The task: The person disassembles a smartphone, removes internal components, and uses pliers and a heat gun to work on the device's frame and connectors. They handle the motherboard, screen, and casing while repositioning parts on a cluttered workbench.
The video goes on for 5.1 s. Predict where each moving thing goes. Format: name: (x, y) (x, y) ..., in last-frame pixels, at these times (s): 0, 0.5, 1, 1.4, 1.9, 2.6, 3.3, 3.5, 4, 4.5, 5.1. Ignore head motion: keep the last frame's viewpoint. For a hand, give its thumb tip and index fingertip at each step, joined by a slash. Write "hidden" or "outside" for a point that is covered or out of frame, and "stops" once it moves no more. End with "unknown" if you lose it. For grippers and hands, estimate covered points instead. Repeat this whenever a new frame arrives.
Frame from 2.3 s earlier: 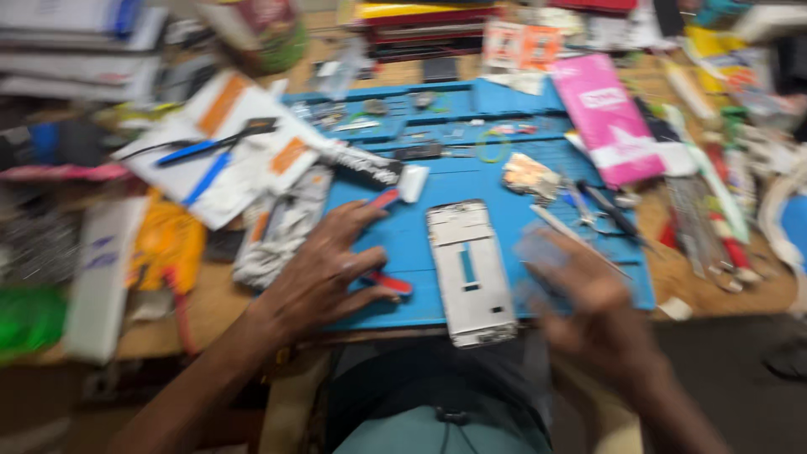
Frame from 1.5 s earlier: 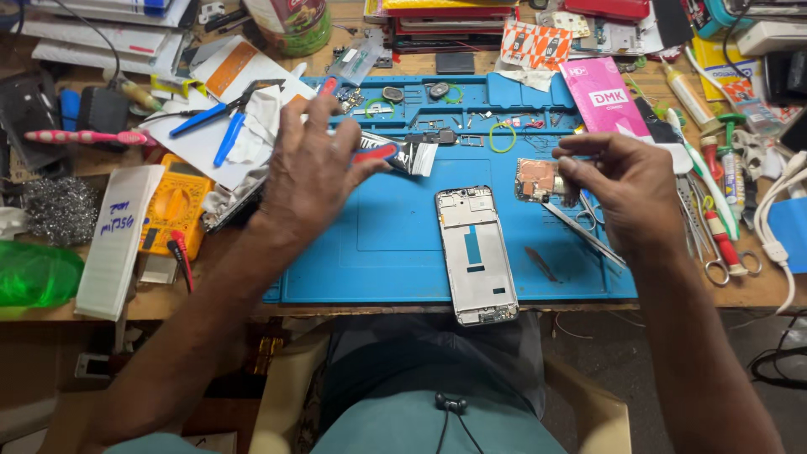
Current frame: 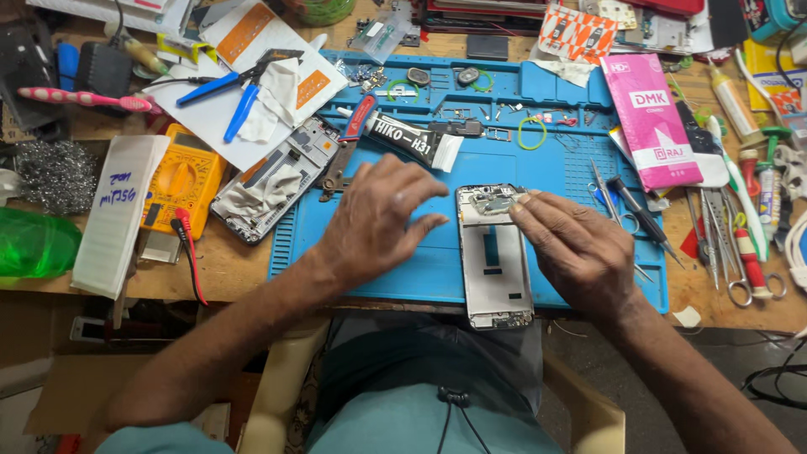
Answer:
silver phone midframe with cutouts: (494, 257) (494, 257) (494, 257) (494, 257) (494, 257) (494, 257) (494, 257) (494, 257) (494, 257) (492, 255) (510, 251)
left hand: (441, 224)/(443, 194) (450, 230)/(451, 189) (456, 233)/(454, 189) (455, 234)/(454, 187) (456, 233)/(455, 183) (455, 235)/(454, 185) (460, 238)/(453, 192) (460, 240)/(454, 191) (451, 243)/(459, 194) (449, 243)/(469, 212) (473, 212)/(467, 168)
right hand: (534, 220)/(517, 206) (513, 226)/(498, 208) (511, 226)/(500, 210) (510, 226)/(500, 208) (518, 214)/(513, 202) (509, 223)/(499, 208) (514, 231)/(498, 211) (512, 228)/(496, 208) (500, 235)/(493, 213) (521, 243)/(532, 198) (537, 242)/(559, 198)

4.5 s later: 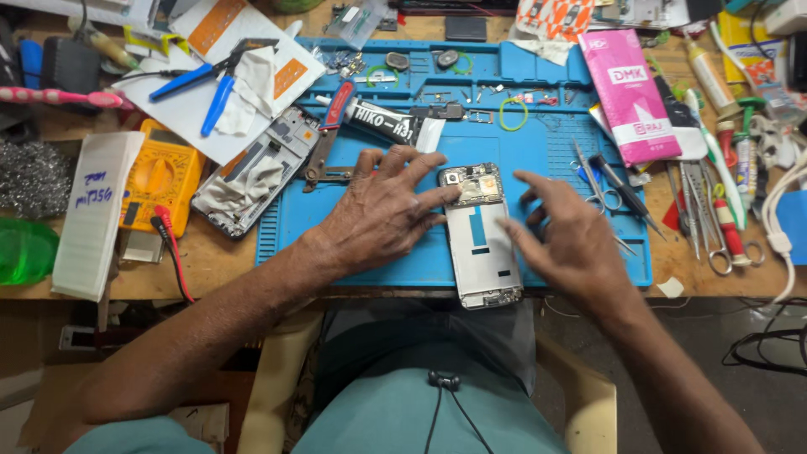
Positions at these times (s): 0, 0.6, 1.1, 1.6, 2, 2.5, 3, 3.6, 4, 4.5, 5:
phone motherboard: (473, 185) (489, 176) (515, 168) (513, 208) (509, 212) (506, 216) (504, 217) (483, 192) (483, 192) (482, 192) (488, 181)
silver phone midframe with cutouts: (480, 236) (498, 230) (507, 227) (480, 253) (477, 256) (476, 259) (475, 262) (477, 249) (478, 249) (479, 248) (484, 240)
left hand: (438, 226)/(456, 194) (460, 193)/(452, 150) (490, 185)/(502, 164) (485, 208)/(493, 211) (484, 208)/(492, 216) (476, 214)/(487, 216) (476, 219)/(489, 220) (470, 213)/(484, 200) (471, 218)/(486, 203) (470, 217)/(486, 204) (473, 214)/(485, 196)
right hand: (509, 221)/(517, 176) (524, 220)/(543, 175) (521, 175)/(524, 138) (499, 197)/(493, 184) (493, 200)/(488, 191) (492, 206)/(487, 196) (488, 206)/(483, 196) (483, 215)/(485, 193) (485, 214)/(487, 195) (479, 214)/(483, 197) (481, 206)/(482, 186)

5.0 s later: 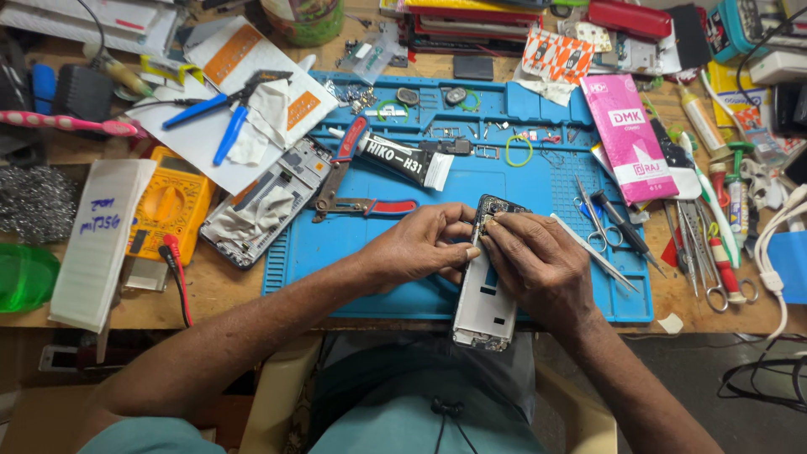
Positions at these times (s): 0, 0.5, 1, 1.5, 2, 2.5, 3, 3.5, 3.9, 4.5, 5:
phone motherboard: (496, 218) (507, 190) (497, 191) (492, 201) (508, 197) (512, 201) (509, 197) (513, 202) (517, 213) (522, 226) (520, 234)
silver phone midframe with cutouts: (490, 275) (501, 248) (503, 248) (504, 257) (509, 251) (511, 252) (512, 252) (511, 253) (506, 262) (501, 275) (496, 280)
left hand: (480, 250)/(491, 231) (483, 180)/(494, 173) (478, 184)/(491, 177) (479, 194)/(488, 188) (480, 202)/(492, 183) (484, 209)/(492, 184) (482, 204)/(486, 183) (487, 219)/(495, 181) (487, 225)/(498, 188) (491, 228)/(503, 216) (490, 234)/(502, 220)
right hand: (489, 242)/(491, 224) (503, 225)/(490, 197) (493, 220)/(498, 190) (493, 231)/(494, 200) (496, 224)/(499, 198) (500, 222)/(516, 173) (511, 210)/(520, 156) (511, 219)/(520, 171) (497, 209)/(502, 177) (509, 220)/(502, 194) (504, 226)/(498, 204)

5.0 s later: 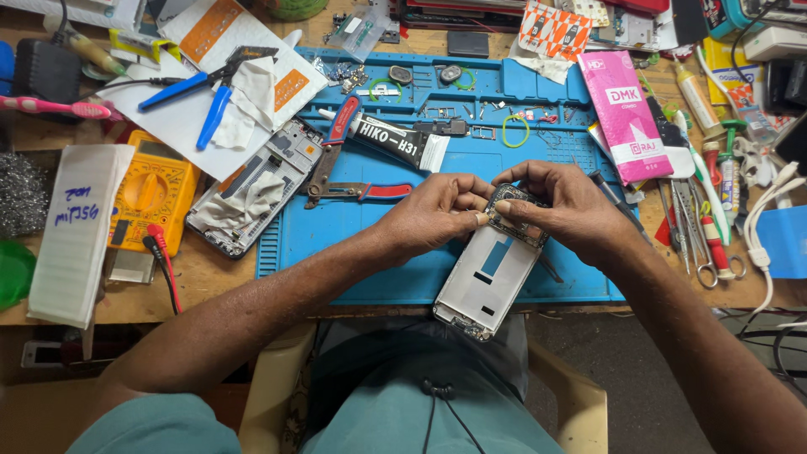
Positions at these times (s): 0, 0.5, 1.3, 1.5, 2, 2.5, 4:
phone motherboard: (518, 216) (497, 195) (498, 206) (500, 213) (497, 194) (493, 162) hidden
silver phone midframe with cutouts: (494, 262) (488, 247) (489, 258) (488, 264) (496, 250) (508, 209) (514, 248)
left hand: (488, 217)/(499, 202) (483, 188)/(486, 190) (485, 199)/(485, 202) (488, 205)/(489, 207) (481, 194)/(486, 193) (474, 167)/(475, 147) (497, 174)/(501, 178)
right hand: (502, 208)/(495, 186) (517, 203)/(509, 186) (521, 187)/(510, 202) (510, 191)/(503, 195) (517, 209)/(509, 197) (478, 268)/(537, 169) (562, 254)/(488, 217)

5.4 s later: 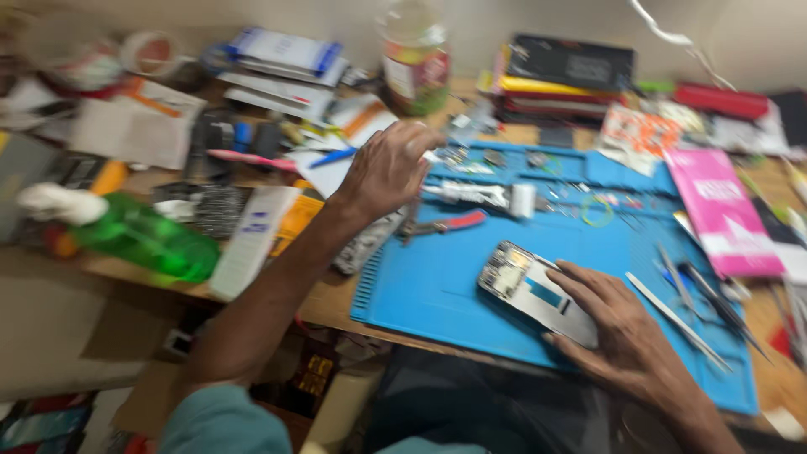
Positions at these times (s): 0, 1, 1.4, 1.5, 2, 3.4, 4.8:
old phone with loose black screen: (368, 242) (368, 242) (368, 242) (368, 242) (380, 192) (464, 314) (450, 356)
left hand: (424, 166)/(436, 143) (265, 58)/(266, 53) (377, 186)/(369, 168) (388, 211)/(376, 188) (342, 225)/(347, 195) (433, 344)/(441, 328) (420, 357)/(445, 342)

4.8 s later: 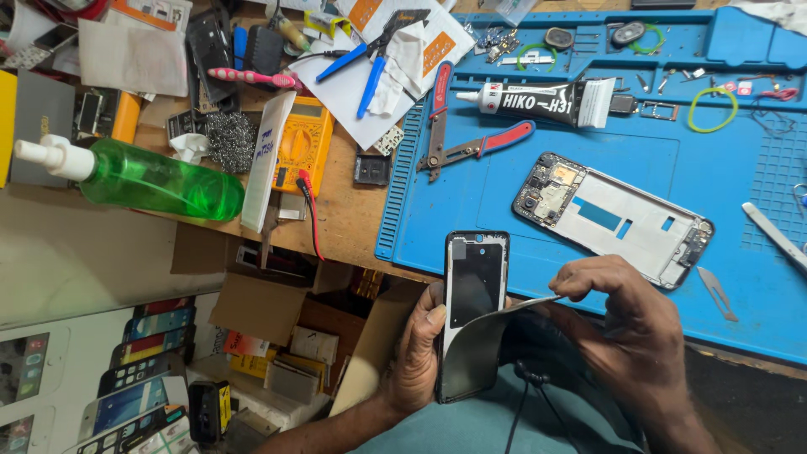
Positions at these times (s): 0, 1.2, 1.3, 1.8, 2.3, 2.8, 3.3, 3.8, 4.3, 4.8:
old phone with loose black screen: (474, 315) (497, 196) (527, 132) (544, 46) (536, 59) (538, 59) (537, 61) (540, 61) (522, 39) (527, 46)
left hand: (444, 306)/(476, 286) (462, 187)/(504, 167) (486, 96)/(546, 100) (503, 1)/(583, 6) (494, 17)/(572, 22) (495, 16)/(573, 24) (494, 18)/(569, 19) (495, 18)/(578, 26) (483, 13)/(549, 1) (535, 99)/outside
right hand: (546, 317)/(565, 289) (592, 195)/(630, 161) (605, 107)/(651, 66) (639, 81)/(665, 55) (633, 98)/(656, 69) (632, 100)/(655, 73) (633, 103)/(657, 70) (634, 104)/(657, 65) (638, 93)/(656, 68) (653, 84)/(659, 65)

